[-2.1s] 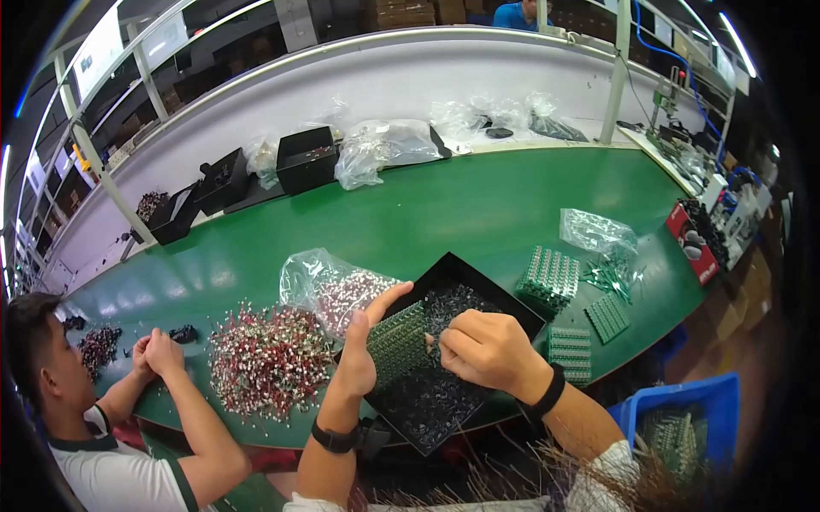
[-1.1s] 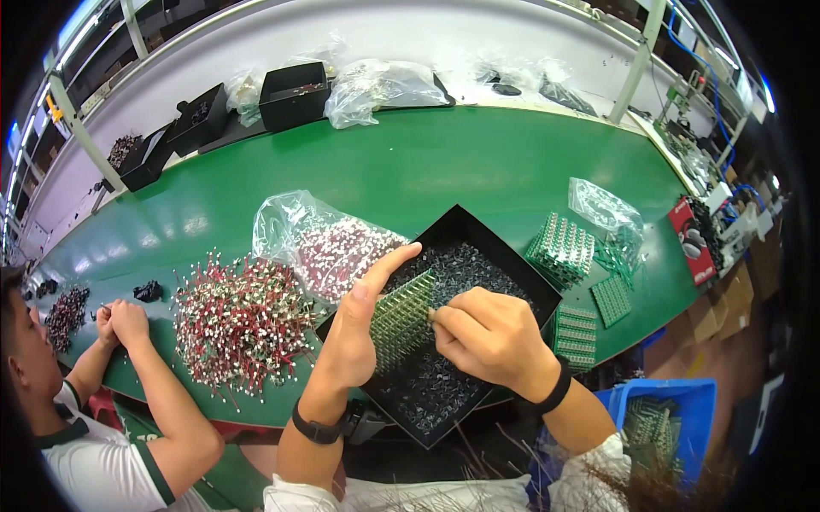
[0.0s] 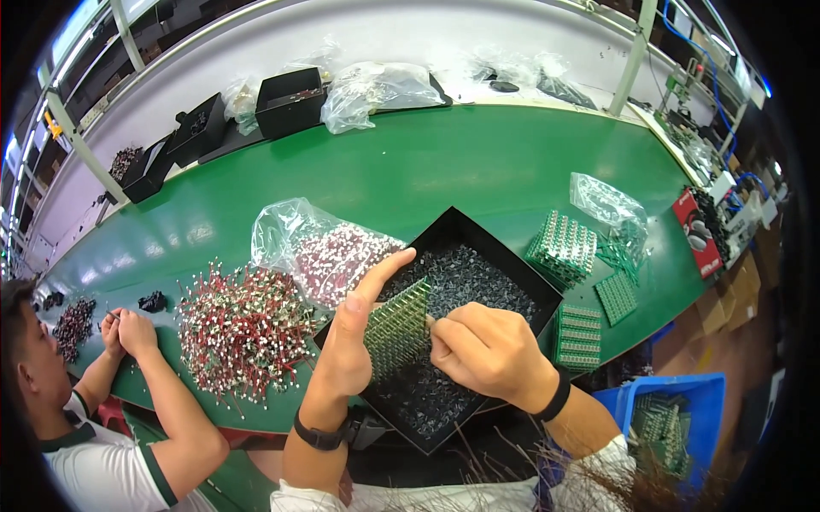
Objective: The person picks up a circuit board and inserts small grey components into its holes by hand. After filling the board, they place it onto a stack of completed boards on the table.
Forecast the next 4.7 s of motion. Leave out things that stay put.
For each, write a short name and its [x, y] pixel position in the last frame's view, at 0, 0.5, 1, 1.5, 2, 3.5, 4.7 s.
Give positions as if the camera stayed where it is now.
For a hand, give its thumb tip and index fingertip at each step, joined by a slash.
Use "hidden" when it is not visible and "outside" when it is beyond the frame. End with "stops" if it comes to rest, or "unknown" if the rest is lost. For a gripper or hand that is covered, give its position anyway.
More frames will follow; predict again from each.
left hand: [350, 286]/[404, 254] [347, 283]/[395, 248] [353, 289]/[398, 252] [354, 294]/[404, 253] [353, 291]/[398, 256] [357, 297]/[401, 257] [333, 286]/[397, 258]
right hand: [443, 334]/[440, 329] [439, 337]/[442, 338] [435, 345]/[432, 336] [415, 354]/[411, 343] [413, 351]/[411, 342] [403, 368]/[402, 358] [407, 374]/[397, 360]

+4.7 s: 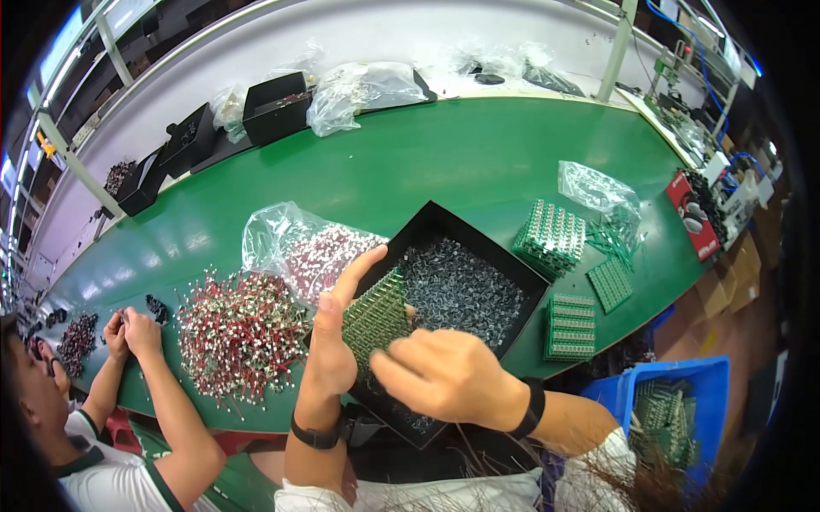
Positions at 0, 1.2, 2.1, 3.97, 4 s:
right hand: [397, 368]/[385, 354] [394, 366]/[387, 353] [414, 352]/[411, 344] [419, 344]/[417, 338] [422, 341]/[420, 336]

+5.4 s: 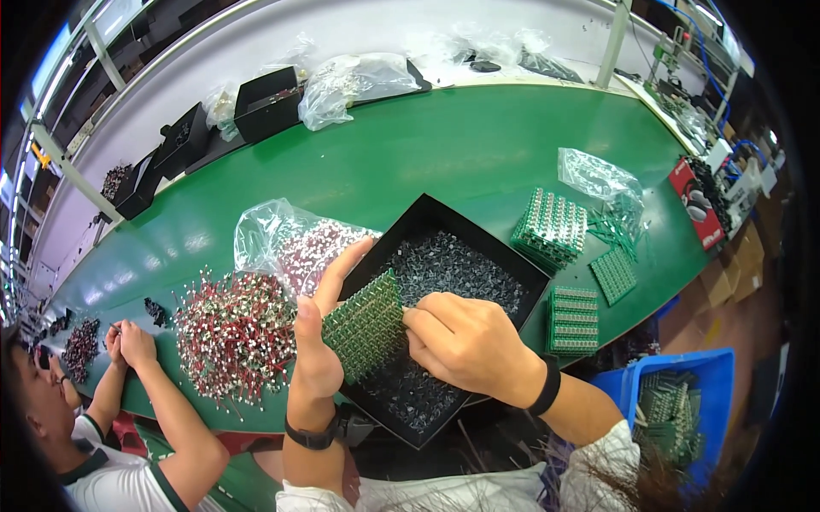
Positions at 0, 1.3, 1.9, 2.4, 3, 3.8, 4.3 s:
green circuit board panel: [364, 325] [345, 318] [345, 312] [344, 310] [361, 312] [361, 324] [364, 329]
left hand: [291, 289]/[365, 247] [267, 279]/[342, 244] [275, 258]/[344, 229] [269, 254]/[341, 226] [270, 278]/[349, 240] [279, 279]/[364, 243] [301, 345]/[355, 249]
right hand: [418, 333]/[413, 320] [382, 375]/[384, 365] [361, 364]/[349, 337] [353, 367]/[340, 342] [372, 390]/[373, 383] [445, 329]/[446, 322] [443, 333]/[448, 314]

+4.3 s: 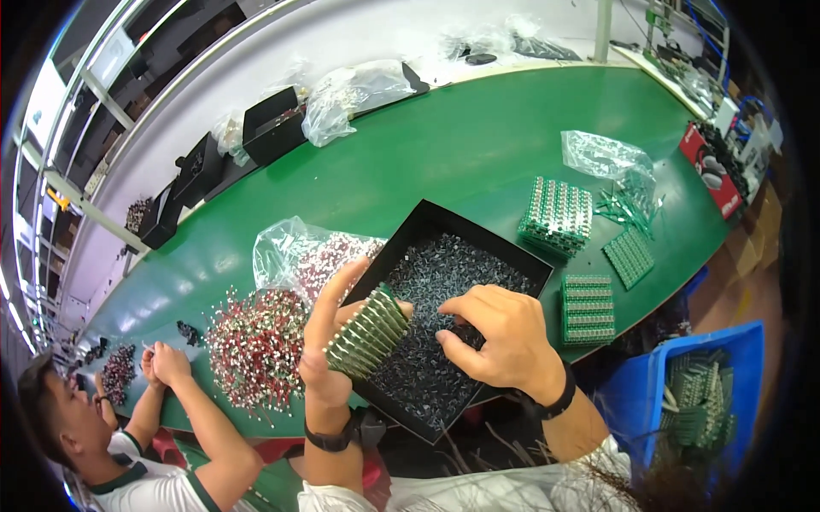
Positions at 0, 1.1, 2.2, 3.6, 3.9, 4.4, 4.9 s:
green circuit board panel: [366, 333] [320, 366] [654, 289] [620, 250] [626, 247] [629, 254] [629, 254]
left hand: [305, 350]/[359, 259] [358, 422]/[302, 300] [539, 505]/[556, 434] [538, 488]/[550, 453] [535, 497]/[548, 455] outside/[477, 467] [362, 473]/[408, 410]
right hand: [449, 331]/[452, 313] [452, 337]/[465, 335] [639, 319]/[658, 276] [611, 265]/[628, 237] [620, 262]/[643, 230] [565, 355]/[581, 288] [569, 340]/[608, 251]

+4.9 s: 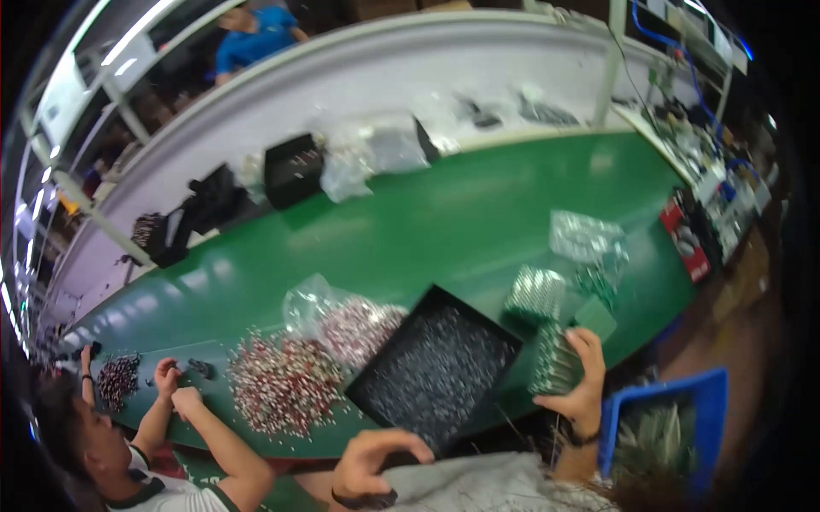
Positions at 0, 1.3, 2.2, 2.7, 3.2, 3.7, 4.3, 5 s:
green circuit board panel: [556, 360] [556, 360] [545, 372] [554, 374] [548, 372] [556, 371] [405, 404] [387, 414]
right hand: [533, 396]/[567, 335] [521, 396]/[543, 350] [522, 401]/[556, 350] [529, 396]/[568, 352] [527, 400]/[555, 352] [527, 401]/[566, 350] [395, 450]/[419, 375] [427, 403]/[431, 395]

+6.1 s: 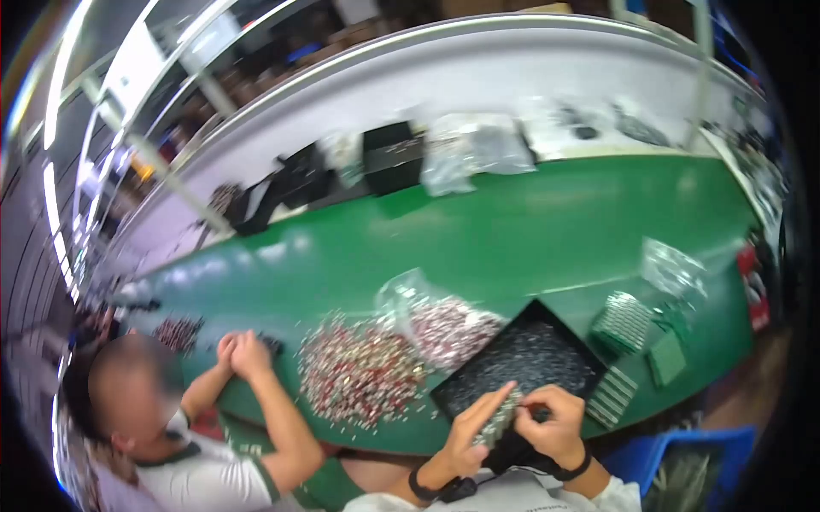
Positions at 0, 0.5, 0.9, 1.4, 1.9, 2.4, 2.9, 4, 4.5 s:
green circuit board panel: [497, 420] [487, 428] [481, 420] [471, 418] [473, 424] [475, 422] [481, 422] stops
handful of small grey components: [539, 412] [523, 423] [530, 422] [539, 422] [528, 428] stops
left hand: [483, 450]/[506, 381] [465, 452]/[485, 384] [456, 447]/[484, 381] [440, 441]/[473, 379] [432, 446]/[472, 383] [438, 443]/[474, 382] [455, 446]/[477, 379] [472, 451]/[495, 389] [461, 444]/[487, 382]
right hand: [520, 409]/[524, 402] [507, 419]/[514, 413] [505, 417]/[507, 407] [514, 418]/[521, 408] [507, 423]/[513, 418] stops

